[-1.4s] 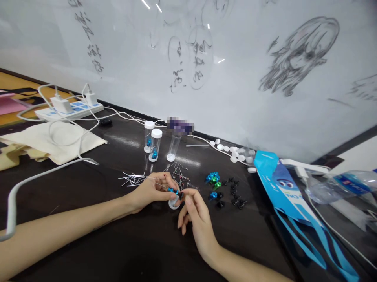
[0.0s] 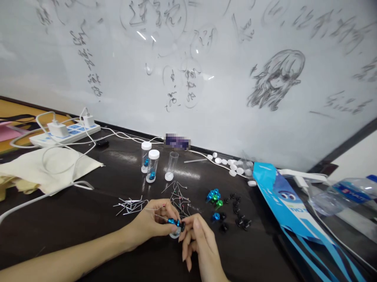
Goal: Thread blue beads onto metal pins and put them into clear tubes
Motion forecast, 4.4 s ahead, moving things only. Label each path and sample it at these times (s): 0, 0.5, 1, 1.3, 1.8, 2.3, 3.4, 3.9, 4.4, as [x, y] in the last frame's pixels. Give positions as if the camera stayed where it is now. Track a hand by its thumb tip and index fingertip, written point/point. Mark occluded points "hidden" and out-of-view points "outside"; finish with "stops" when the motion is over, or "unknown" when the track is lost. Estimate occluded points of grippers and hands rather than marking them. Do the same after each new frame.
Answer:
metal pin with blue and black beads: [174, 222] [173, 219] [172, 216] [171, 211] [170, 214] stops
left hand: [179, 233]/[174, 224] [178, 226]/[172, 219] [178, 222]/[171, 216] [177, 217]/[171, 212] [176, 220]/[171, 215] stops
right hand: [194, 217]/[182, 225] [191, 219]/[177, 223] [192, 220]/[178, 216] [194, 219]/[185, 213] [192, 219]/[184, 216] stops

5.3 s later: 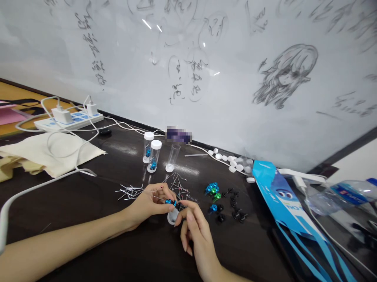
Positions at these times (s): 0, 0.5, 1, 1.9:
right hand: [188, 210]/[180, 203] [189, 211]/[181, 203] [188, 211]/[180, 204] [195, 206]/[186, 201]

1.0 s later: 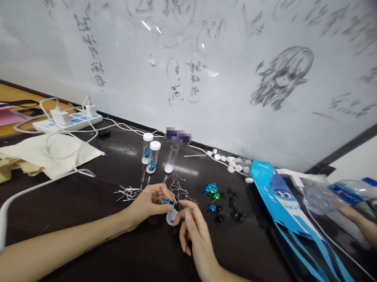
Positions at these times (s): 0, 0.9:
left hand: [175, 208]/[169, 203] [182, 208]/[176, 199]
right hand: [186, 211]/[179, 204] [194, 206]/[184, 201]

